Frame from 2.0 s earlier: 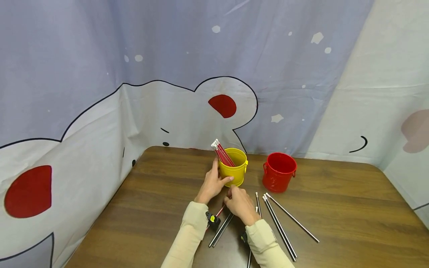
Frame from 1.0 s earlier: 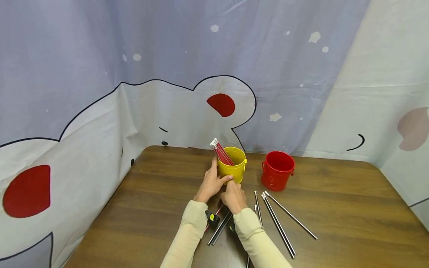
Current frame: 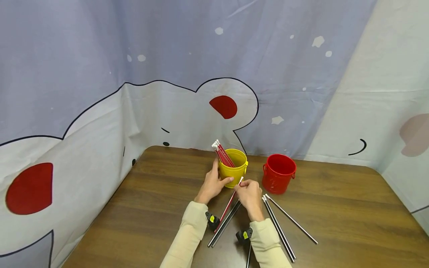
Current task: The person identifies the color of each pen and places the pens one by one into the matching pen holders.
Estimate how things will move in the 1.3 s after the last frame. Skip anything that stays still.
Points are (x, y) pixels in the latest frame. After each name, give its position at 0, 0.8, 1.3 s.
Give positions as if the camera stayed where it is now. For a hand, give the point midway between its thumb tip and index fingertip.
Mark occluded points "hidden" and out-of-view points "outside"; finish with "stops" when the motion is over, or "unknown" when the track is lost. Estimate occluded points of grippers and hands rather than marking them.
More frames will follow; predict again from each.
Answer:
red pencil with white eraser: (229, 205) (232, 197) (234, 191)
right hand: (237, 185) (239, 177) (238, 172)

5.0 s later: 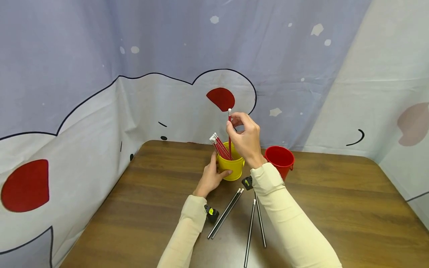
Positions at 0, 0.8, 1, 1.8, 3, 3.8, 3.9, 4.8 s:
red pencil with white eraser: (230, 136) (228, 148) (228, 154) (229, 157) hidden hidden hidden hidden
left hand: (224, 158) (225, 158) (225, 158) (224, 158) (225, 159) (223, 159) (222, 160) (231, 195)
right hand: (229, 120) (226, 137) (226, 143) (226, 151) (273, 155) (293, 155) (291, 156) (279, 160)

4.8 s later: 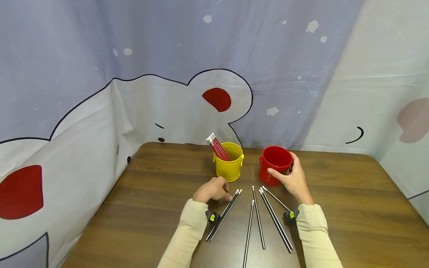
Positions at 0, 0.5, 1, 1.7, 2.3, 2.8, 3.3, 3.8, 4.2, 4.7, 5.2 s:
black pencil with white eraser: (222, 215) (222, 215) (222, 215) (222, 214) (222, 214) (223, 212) (227, 202) (232, 190) (234, 179) (237, 174) (243, 171)
left hand: (229, 196) (231, 198) (232, 198) (231, 197) (229, 198) (231, 198) (233, 184) (236, 172) (235, 165) (237, 162) (242, 158)

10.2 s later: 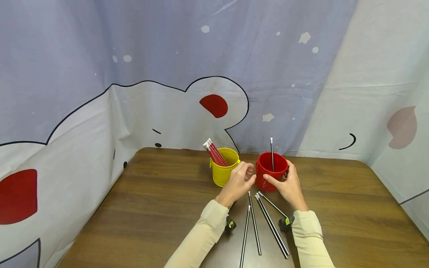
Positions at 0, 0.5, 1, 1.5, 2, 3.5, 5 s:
black pencil with white eraser: hidden (223, 219) (223, 219) (223, 219) (225, 221) (235, 197) (240, 181)
left hand: (254, 172) (237, 191) (232, 205) (232, 206) (232, 205) (239, 181) (240, 171)

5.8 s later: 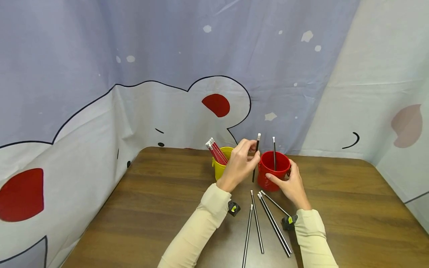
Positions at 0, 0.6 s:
black pencil with white eraser: (256, 158) (269, 140)
left hand: (257, 149) (269, 132)

